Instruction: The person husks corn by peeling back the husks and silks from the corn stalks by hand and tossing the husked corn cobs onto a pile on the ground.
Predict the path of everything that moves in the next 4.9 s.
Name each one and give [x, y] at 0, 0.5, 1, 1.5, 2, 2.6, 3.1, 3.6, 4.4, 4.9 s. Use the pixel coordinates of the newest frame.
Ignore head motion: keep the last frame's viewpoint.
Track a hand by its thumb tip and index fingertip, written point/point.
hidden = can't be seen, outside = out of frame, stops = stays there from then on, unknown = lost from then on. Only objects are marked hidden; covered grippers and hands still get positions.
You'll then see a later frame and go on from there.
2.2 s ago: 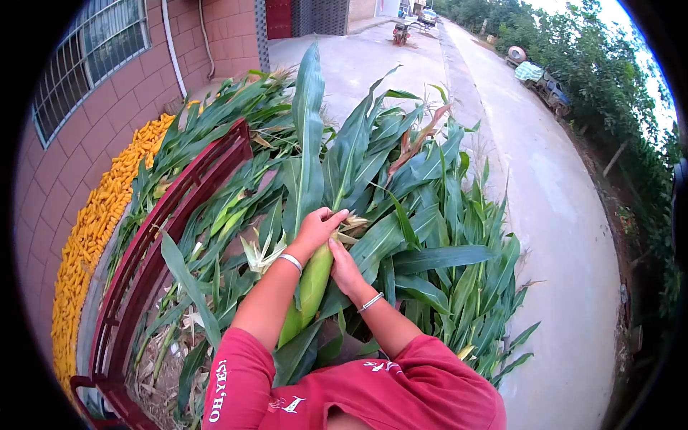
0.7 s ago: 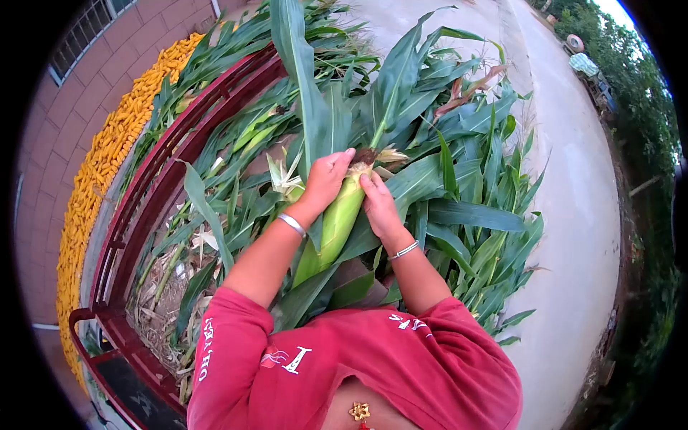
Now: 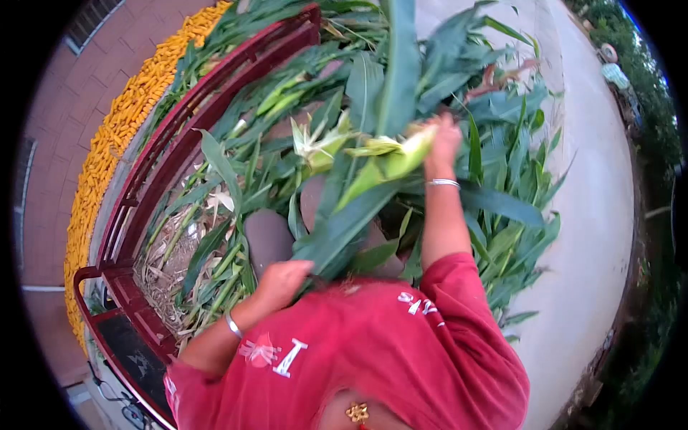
ear of corn: [406, 157] [400, 149] [414, 156] [380, 162] [369, 154] [353, 145] [359, 129] [350, 145] [364, 143] [359, 134]
leafy corn stalk: [353, 202] [351, 197] [368, 196] [336, 215] [322, 216] [317, 211] [325, 200] [322, 202] [326, 199] [328, 195]
left hand: [303, 261]/[299, 275] [381, 149]/[387, 134] [402, 159]/[395, 183] [309, 207]/[314, 227] [412, 111]/[393, 90] [384, 111]/[376, 100] [364, 96]/[357, 95] [301, 223]/[302, 214] [320, 197]/[321, 182] [394, 115]/[371, 100]
right hand: [440, 113]/[431, 120] [440, 102]/[433, 107] [425, 130]/[427, 131] [401, 125]/[406, 122] [413, 112]/[393, 101] [388, 106]/[378, 95] [381, 91]/[370, 90] [374, 89]/[369, 100] [400, 104]/[386, 102] [388, 114]/[378, 105]

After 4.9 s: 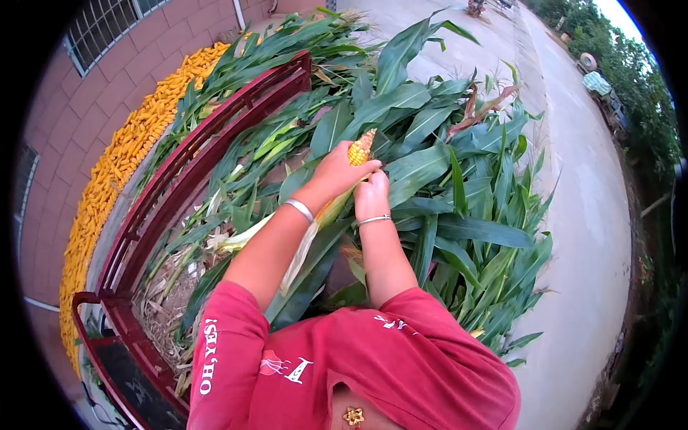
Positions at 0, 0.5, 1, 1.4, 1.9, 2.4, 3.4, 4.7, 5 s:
ear of corn: [346, 178] [284, 201] [305, 209] [316, 205] [313, 218] [314, 214] [312, 225] [299, 138] [352, 120]
leafy corn stalk: [320, 234] [310, 254] [321, 267] [318, 265] [311, 270] [322, 273] [317, 270] [302, 237] [302, 237]
pale corn husk piece: hidden hidden hidden hidden hidden hidden hidden [259, 209] [274, 174]
left hand: [374, 159]/[355, 147] [280, 153]/[277, 157] [311, 162]/[307, 166] [331, 164]/[322, 165] [332, 173]/[317, 172] [318, 164]/[324, 183] [333, 235]/[318, 208] [254, 181]/[248, 185] [255, 202]/[240, 187]
right hand: [372, 158]/[363, 150] [342, 258]/[341, 277] [358, 264]/[357, 285] [311, 253]/[318, 217] [300, 271]/[313, 249] [304, 261]/[315, 250] [301, 254]/[305, 236] [286, 186]/[284, 161] [309, 153]/[323, 119]

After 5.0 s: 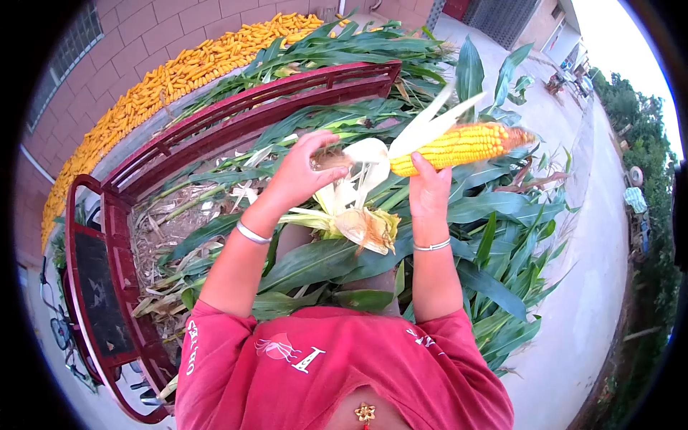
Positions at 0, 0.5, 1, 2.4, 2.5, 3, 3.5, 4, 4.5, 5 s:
ear of corn: [460, 146] [431, 166] [423, 187] [396, 177] [393, 169] [301, 236] [169, 17] hidden hidden hidden
leafy corn stalk: [346, 224] [346, 224] [346, 224] [346, 224] [346, 224] [365, 251] [351, 236] [343, 232] [333, 186] [330, 218]
pale corn husk piece: [376, 156] [352, 141] [356, 144] [304, 156] [298, 169] hidden hidden hidden hidden hidden
left hand: [347, 171]/[338, 151] [369, 148]/[383, 149] [376, 170]/[384, 140] [306, 178]/[287, 175] [308, 192]/[284, 193] [297, 256]/[323, 216] [185, 131]/[182, 106] [244, 335]/[239, 315] [222, 271]/[212, 255] [251, 281]/[248, 271]
right hand: [416, 154]/[435, 132] [378, 168]/[389, 153] [355, 192]/[381, 151] [385, 186]/[391, 172] [377, 183]/[391, 162] [367, 274]/[361, 248] [359, 260]/[360, 239] [398, 200]/[381, 176] [384, 168]/[374, 151] [367, 213]/[365, 203]

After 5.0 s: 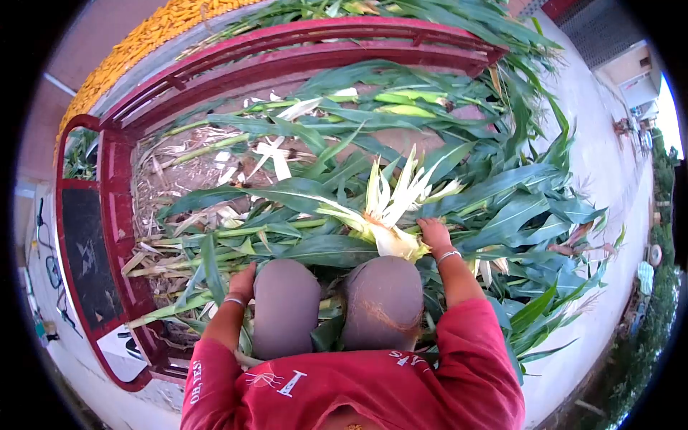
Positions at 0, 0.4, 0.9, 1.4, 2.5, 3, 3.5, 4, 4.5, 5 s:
leafy corn stalk: [371, 228] [404, 201] [404, 220] [406, 219] [431, 220] hidden hidden hidden hidden hidden
ear of corn: [407, 110] [407, 110] [407, 110] [407, 110] [487, 180] [528, 256] [562, 292] [507, 291] [490, 285] [494, 284]
leafy corn stalk: [344, 116] [344, 116] [344, 116] [352, 114] [426, 217] [455, 352] [479, 398] [440, 418] [421, 413] [440, 393]
left hand: [257, 281]/[255, 266] [285, 256]/[284, 241] [285, 229]/[289, 219] [310, 130]/[305, 117] [334, 276]/[330, 250] [282, 384]/[269, 366] [293, 397]/[302, 374] [597, 395]/[588, 385] [600, 379]/[581, 370] [590, 360]/[565, 355]
right hand: [418, 236]/[420, 222] [456, 199]/[455, 190] [439, 225]/[432, 216] [434, 233]/[431, 216] [495, 190]/[471, 185] [531, 301]/[529, 277] [544, 371]/[560, 349] [486, 393]/[512, 370] [461, 383]/[491, 359] [459, 377]/[480, 355]

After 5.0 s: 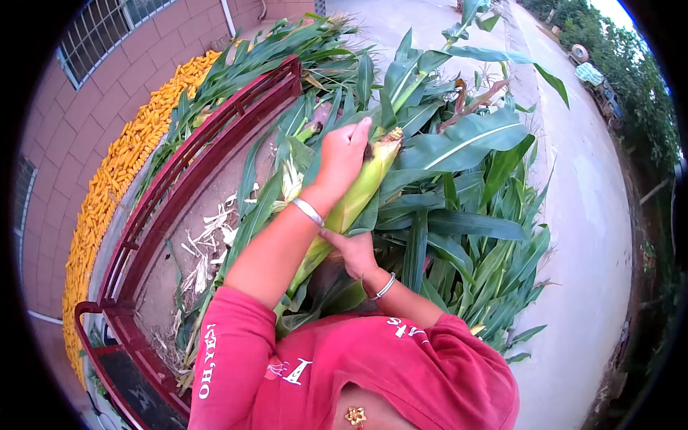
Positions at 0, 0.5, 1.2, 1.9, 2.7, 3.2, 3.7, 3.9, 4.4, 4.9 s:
ear of corn: [362, 183] [373, 185] [382, 180] [385, 184] [382, 185] [382, 178] [378, 191] [377, 190] [381, 186] [370, 160]
leafy corn stalk: [317, 249] [325, 246] [329, 243] [333, 247] [338, 247] [341, 243] [340, 243] [336, 248] [341, 244] [338, 229]
left hand: [370, 121]/[363, 146] [353, 145]/[351, 167] [347, 141]/[352, 167] [343, 180]/[332, 164] [412, 159]/[404, 154] [388, 168]/[385, 168] [313, 265]/[313, 271] [308, 252]/[308, 260] [318, 210]/[314, 209] [407, 153]/[384, 139]
right hand: [325, 232]/[333, 211] [358, 253]/[356, 241] [395, 149]/[399, 147] [428, 152]/[410, 138] [423, 148]/[408, 137] [414, 142]/[404, 137] [398, 146]/[401, 148] [411, 142]/[399, 146] [430, 154]/[414, 147] [398, 150]/[399, 151]

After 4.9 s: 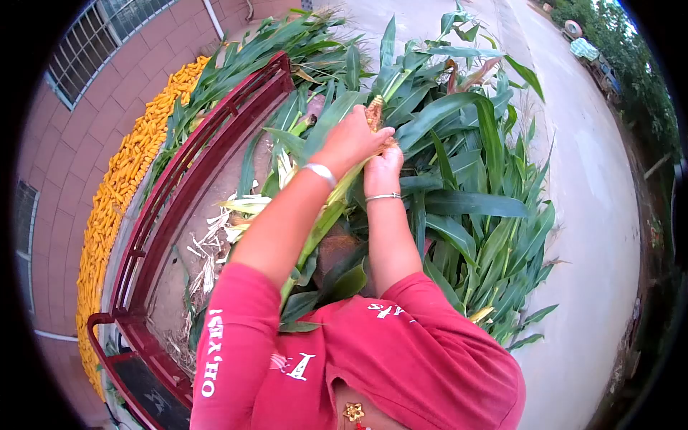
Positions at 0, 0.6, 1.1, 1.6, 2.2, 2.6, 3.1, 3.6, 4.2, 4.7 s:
ear of corn: [360, 145] [338, 161] [341, 154] [353, 159] [347, 162] [344, 159] [280, 165] [348, 192] [303, 201] [291, 214]
leafy corn stalk: [328, 215] [338, 230] [337, 227] [339, 228] [339, 230] [337, 232] [314, 227] stops
left hand: [388, 132]/[364, 121] [349, 123]/[340, 122] [359, 124]/[344, 117] [379, 131]/[360, 124] [363, 134]/[357, 144] [358, 129]/[354, 136] [299, 155]/[291, 142] [328, 223]/[330, 198] [292, 159]/[299, 146] [246, 147]/[260, 148]
right hand: [383, 132]/[384, 133] [382, 229]/[376, 240] [334, 201]/[357, 174] [329, 213]/[343, 194] [328, 205]/[343, 194] [331, 207]/[350, 193] [356, 195]/[369, 163] [349, 176]/[337, 168] [293, 199]/[295, 172] [293, 222]/[291, 188]

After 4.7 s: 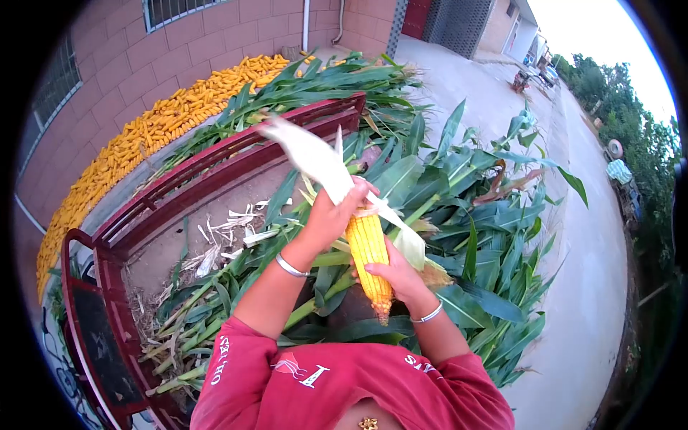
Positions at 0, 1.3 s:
ear of corn: [370, 258] [365, 221]
left hand: [365, 186]/[371, 192] [330, 183]/[347, 188]
right hand: [365, 264]/[366, 233] [358, 244]/[372, 201]

